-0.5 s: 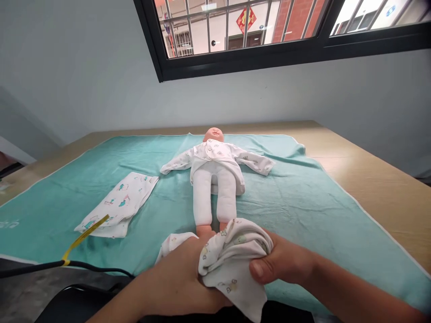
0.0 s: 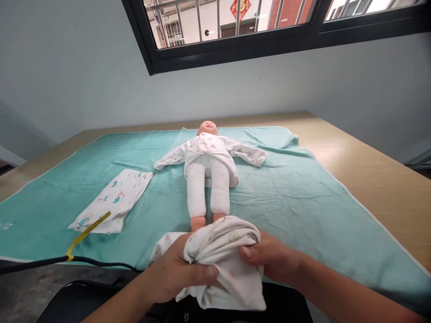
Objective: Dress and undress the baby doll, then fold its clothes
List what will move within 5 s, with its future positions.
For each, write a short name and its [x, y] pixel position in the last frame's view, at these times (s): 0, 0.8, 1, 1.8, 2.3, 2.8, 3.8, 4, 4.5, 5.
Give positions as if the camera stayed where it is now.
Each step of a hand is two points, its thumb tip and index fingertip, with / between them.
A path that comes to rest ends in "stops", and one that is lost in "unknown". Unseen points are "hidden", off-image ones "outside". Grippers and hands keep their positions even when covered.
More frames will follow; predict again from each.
white patterned baby pants: [224, 258] [224, 268] [224, 267] [206, 233] [203, 225] [205, 218] [208, 236] [200, 222] [205, 211] [205, 213]
left hand: [219, 268]/[231, 254] [216, 251]/[225, 242] [214, 245]/[220, 236] [218, 198]/[220, 190] [220, 191]/[220, 180] [219, 183]/[221, 179] [188, 286]/[189, 289] [176, 218]/[176, 227] [210, 178]/[207, 183] [203, 174]/[206, 185]
right hand: [242, 257]/[208, 232] [220, 250]/[218, 250] [226, 237]/[224, 235] [236, 205]/[231, 194] [239, 194]/[237, 181] [245, 189]/[239, 180] [213, 204]/[213, 204] [210, 185]/[213, 182] [209, 180]/[210, 182] [211, 184]/[207, 186]

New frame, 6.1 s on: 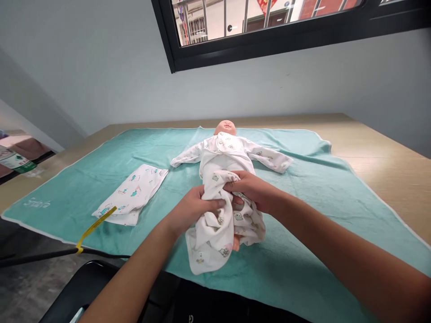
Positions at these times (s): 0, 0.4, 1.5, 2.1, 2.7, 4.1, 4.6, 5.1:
white patterned baby pants: [221, 220] [220, 214] [228, 220] [228, 220] [227, 215] [221, 211] [228, 209] [220, 209]
left hand: [227, 202]/[229, 195] [219, 175]/[228, 176] [220, 193]/[227, 185] [211, 176]/[227, 179] [224, 197]/[222, 184] [206, 179]/[223, 185] [222, 201]/[225, 186] [212, 199]/[214, 187]
right hand: [221, 188]/[224, 191] [222, 198]/[220, 192] [223, 199]/[213, 194] [230, 210]/[215, 204] [222, 190]/[212, 187] [222, 203]/[211, 200] [226, 188]/[215, 190] [227, 228]/[212, 209]

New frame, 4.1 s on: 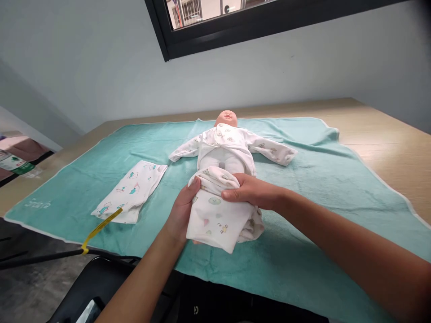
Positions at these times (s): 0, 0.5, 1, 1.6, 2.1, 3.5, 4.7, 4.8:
white patterned baby pants: [221, 208] [228, 205] [220, 206] [216, 212] [208, 232] [203, 239] [213, 243] [213, 243]
left hand: [204, 175]/[223, 180] [222, 198]/[225, 181] [211, 195]/[213, 183] [214, 208]/[208, 194] [207, 238]/[202, 225] [216, 243]/[195, 220] [206, 230]/[196, 221] [207, 231]/[193, 221]
right hand: [222, 201]/[211, 196] [226, 184]/[214, 186] [228, 226]/[212, 206] [214, 199]/[211, 197] [210, 222]/[193, 219] [211, 247]/[202, 232] [219, 239]/[212, 231] [221, 242]/[211, 235]

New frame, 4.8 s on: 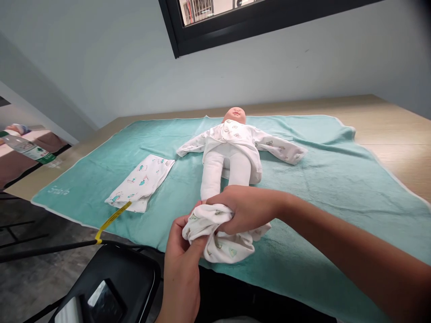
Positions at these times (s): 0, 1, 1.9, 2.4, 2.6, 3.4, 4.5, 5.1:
white patterned baby pants: [217, 233] [210, 231] [207, 229] [208, 226] [208, 223] [209, 210] [220, 212] [226, 219]
left hand: [212, 222]/[198, 212] [202, 225]/[199, 214] [195, 216]/[188, 209] [196, 212]/[188, 205] [198, 207]/[190, 202] [211, 217]/[199, 199] [181, 188]/[194, 188] [211, 189]/[219, 198]
right hand: [224, 232]/[215, 226] [203, 230]/[211, 217] [197, 222]/[212, 226] [198, 212]/[218, 214] [201, 211]/[217, 211] [215, 222]/[222, 210] [213, 199]/[221, 202] [226, 212]/[227, 210]

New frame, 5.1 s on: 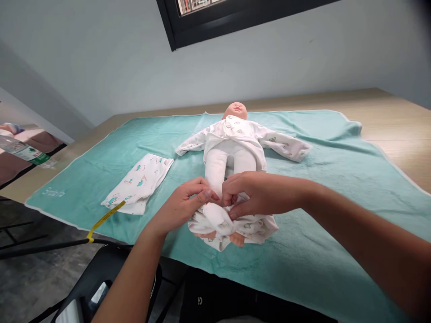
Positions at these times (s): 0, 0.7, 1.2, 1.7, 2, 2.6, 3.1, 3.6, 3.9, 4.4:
white patterned baby pants: [230, 224] [231, 209] [231, 205] [230, 205] [230, 202] [231, 201] [230, 200] [229, 199] [228, 194] [229, 190]
left hand: [214, 191]/[222, 200] [212, 175]/[213, 172] [217, 170]/[220, 167] [221, 179]/[220, 177] [218, 166]/[215, 169] [216, 165]/[217, 162] [214, 163]/[214, 164] [214, 162]/[211, 165] [212, 156]/[210, 160] [215, 148]/[212, 151]
right hand: [230, 216]/[231, 214] [238, 186]/[241, 185] [239, 174]/[245, 177] [237, 174]/[242, 175] [236, 166]/[245, 170] [236, 171]/[243, 171] [251, 182]/[259, 184] [247, 173]/[253, 180] [251, 165]/[251, 167] [253, 158]/[257, 158]

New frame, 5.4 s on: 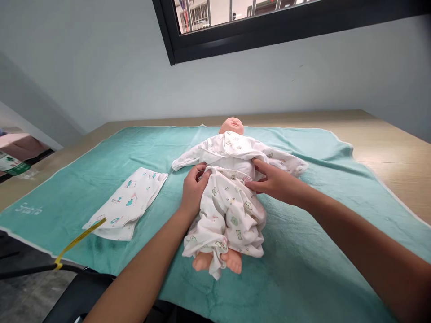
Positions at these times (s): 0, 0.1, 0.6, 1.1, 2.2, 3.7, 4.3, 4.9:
white patterned baby pants: [226, 214] [225, 214] [226, 213] [230, 202] [228, 208] stops
left hand: [210, 170]/[209, 168] [210, 170]/[209, 172] [211, 164]/[206, 169] [213, 151]/[207, 156] [212, 162]/[205, 172] [213, 161]/[208, 170] [213, 161]/[213, 162] [219, 163]/[217, 145]
right hand: [245, 182]/[246, 170] [248, 185]/[249, 175] [252, 179]/[260, 185] [261, 168]/[269, 173] [254, 172]/[255, 170] [257, 173]/[250, 163] [255, 170]/[251, 164] [238, 167]/[232, 157]

